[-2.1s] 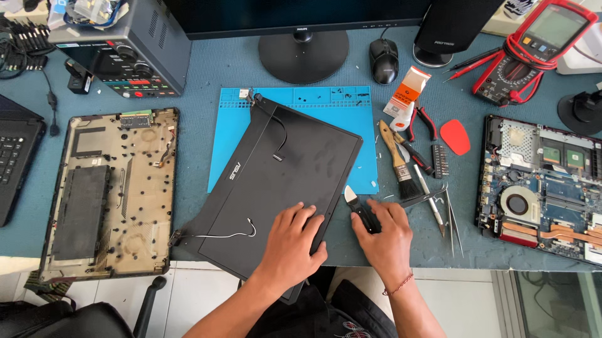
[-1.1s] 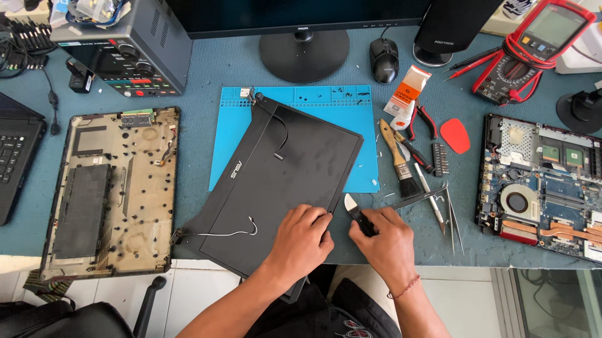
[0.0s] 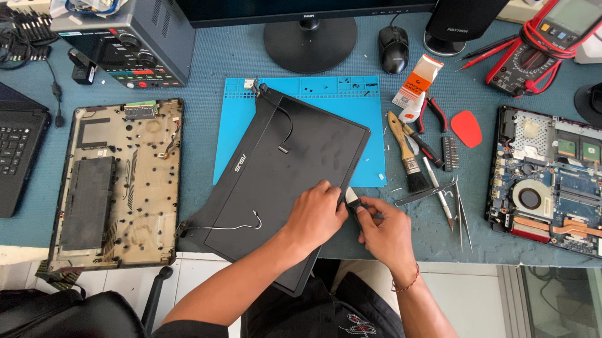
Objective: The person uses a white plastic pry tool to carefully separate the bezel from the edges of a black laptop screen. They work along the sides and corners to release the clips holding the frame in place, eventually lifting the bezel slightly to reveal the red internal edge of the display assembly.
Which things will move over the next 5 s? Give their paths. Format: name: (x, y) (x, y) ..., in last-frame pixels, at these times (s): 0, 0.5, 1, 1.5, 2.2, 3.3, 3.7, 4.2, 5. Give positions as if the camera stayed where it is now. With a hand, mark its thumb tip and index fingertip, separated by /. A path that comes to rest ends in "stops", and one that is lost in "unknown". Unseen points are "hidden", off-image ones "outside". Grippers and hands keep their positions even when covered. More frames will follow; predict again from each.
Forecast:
pry tool with black handle and pale blade: (357, 205) (356, 204) (354, 201) (353, 204) (352, 204) (358, 196) (358, 196) (354, 193) (353, 192)
left hand: (338, 206)/(335, 193) (342, 204)/(337, 192) (341, 204)/(337, 193) (343, 204)/(337, 193) (342, 203)/(337, 192) (342, 204)/(337, 192) (340, 208)/(339, 197) (341, 207)/(340, 204) (343, 194)/(343, 176)
right hand: (362, 211)/(358, 202) (364, 212)/(359, 204) (360, 208)/(357, 201) (358, 212)/(354, 198) (353, 208)/(352, 193) (361, 199)/(356, 186) (361, 199)/(358, 188) (358, 196)/(352, 194) (353, 196)/(356, 186)

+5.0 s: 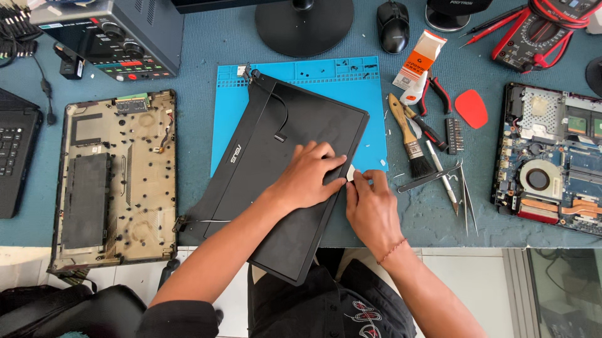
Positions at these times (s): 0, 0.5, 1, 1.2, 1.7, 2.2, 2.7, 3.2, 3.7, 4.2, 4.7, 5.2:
pry tool with black handle and pale blade: (353, 179) (356, 177) (353, 175) (353, 179) (357, 176) (361, 177) (362, 168) (363, 166) (362, 170) (372, 197) stops
left hand: (342, 181)/(342, 163) (339, 185)/(342, 169) (343, 189)/(345, 165) (344, 191)/(344, 163) (341, 190)/(343, 165) (344, 181)/(343, 163) (344, 181)/(344, 162) (345, 181)/(345, 161) (337, 176)/(342, 170) (341, 206)/(330, 200) (336, 198)/(331, 195) (336, 197)/(330, 192)
right hand: (352, 183)/(356, 172) (353, 179)/(356, 167) (351, 186)/(355, 170) (349, 183)/(355, 170) (350, 180)/(355, 166) (362, 179)/(363, 171) (362, 169)/(362, 159) (359, 167)/(362, 157) (360, 171)/(363, 162) (348, 166)/(347, 168) (343, 176)/(348, 178) (341, 178)/(342, 176)

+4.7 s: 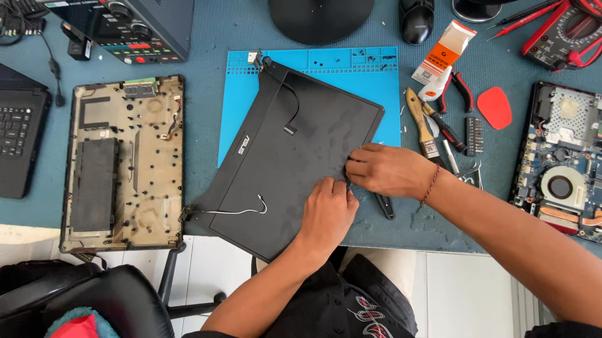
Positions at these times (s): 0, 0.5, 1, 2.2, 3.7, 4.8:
pry tool with black handle and pale blade: (384, 201) (384, 201) (384, 201) (384, 201) (384, 201) (367, 200)
left hand: (346, 196)/(340, 192) (346, 195)/(340, 189) (345, 194)/(340, 195) (348, 194)/(342, 190) (347, 190)/(341, 189) (330, 177)/(317, 155)
right hand: (354, 174)/(359, 176) (352, 176)/(353, 174) (354, 175)/(356, 175) (350, 182)/(353, 177) (376, 172)/(390, 165) (366, 192)/(363, 188)

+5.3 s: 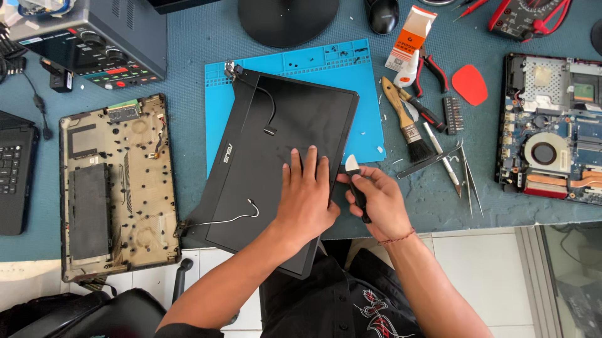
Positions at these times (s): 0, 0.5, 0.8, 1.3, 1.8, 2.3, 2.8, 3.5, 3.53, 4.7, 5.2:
pry tool with black handle and pale blade: (357, 187) (350, 184) (351, 181) (348, 173) (346, 172) (345, 163) (342, 166) (352, 157) (353, 157) (358, 147) (356, 141)
left hand: (328, 203)/(323, 161) (329, 202)/(332, 169) (331, 201)/(333, 168) (331, 201)/(331, 169) (332, 202)/(332, 168) (333, 201)/(332, 169) (333, 201)/(332, 168) (341, 164)/(337, 142) (341, 161)/(338, 140) (339, 134)/(348, 101) (339, 134)/(348, 103)
right hand: (354, 177)/(351, 174) (351, 183)/(347, 170) (351, 182)/(349, 167) (348, 173)/(347, 160) (343, 175)/(348, 164) (351, 176)/(353, 161) (341, 180)/(350, 167) (350, 162)/(357, 152) (351, 161)/(357, 151) (351, 152)/(356, 145) (350, 147)/(356, 140)

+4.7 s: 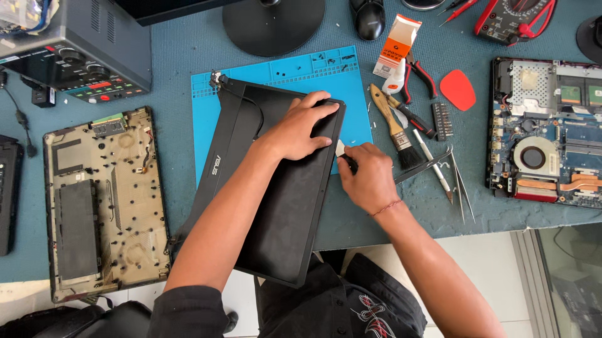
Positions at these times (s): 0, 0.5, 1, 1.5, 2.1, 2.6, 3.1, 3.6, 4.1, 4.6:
pry tool with black handle and pale blade: (346, 158) (344, 151) (344, 143) (344, 138) (370, 154) (366, 127) (365, 129) (362, 122) (354, 117) (363, 120)
left hand: (328, 143)/(336, 109) (327, 143)/(335, 111) (327, 145)/(335, 111) (328, 145)/(336, 106) (348, 158)/(353, 122) (356, 136)/(351, 119) (356, 135)/(351, 119) (355, 139)/(351, 120) (354, 141)/(346, 119) (345, 157)/(344, 135)
right hand: (341, 160)/(346, 152) (340, 155)/(346, 147) (342, 145)/(346, 142) (341, 139)/(345, 138) (367, 156)/(375, 157) (370, 125)/(367, 121) (370, 125)/(366, 122) (361, 116)/(363, 120) (350, 109)/(360, 115) (369, 134)/(365, 113)

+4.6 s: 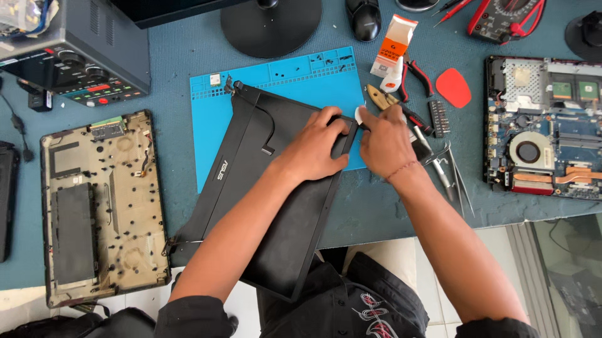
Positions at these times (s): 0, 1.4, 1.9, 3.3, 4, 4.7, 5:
pry tool with black handle and pale blade: (361, 119) (361, 149) (361, 150) (363, 156) (356, 169) (352, 177) (348, 176)
left hand: (345, 155)/(343, 133) (345, 148)/(335, 145) (345, 147)/(334, 146) (341, 147)/(347, 129) (344, 178)/(341, 152) (337, 187)/(338, 155) (333, 188)/(336, 157)
right hand: (367, 133)/(362, 112) (369, 157)/(369, 148) (367, 159)/(368, 149) (367, 156)/(366, 148) (360, 174)/(359, 165) (359, 183)/(357, 172) (350, 181)/(348, 172)

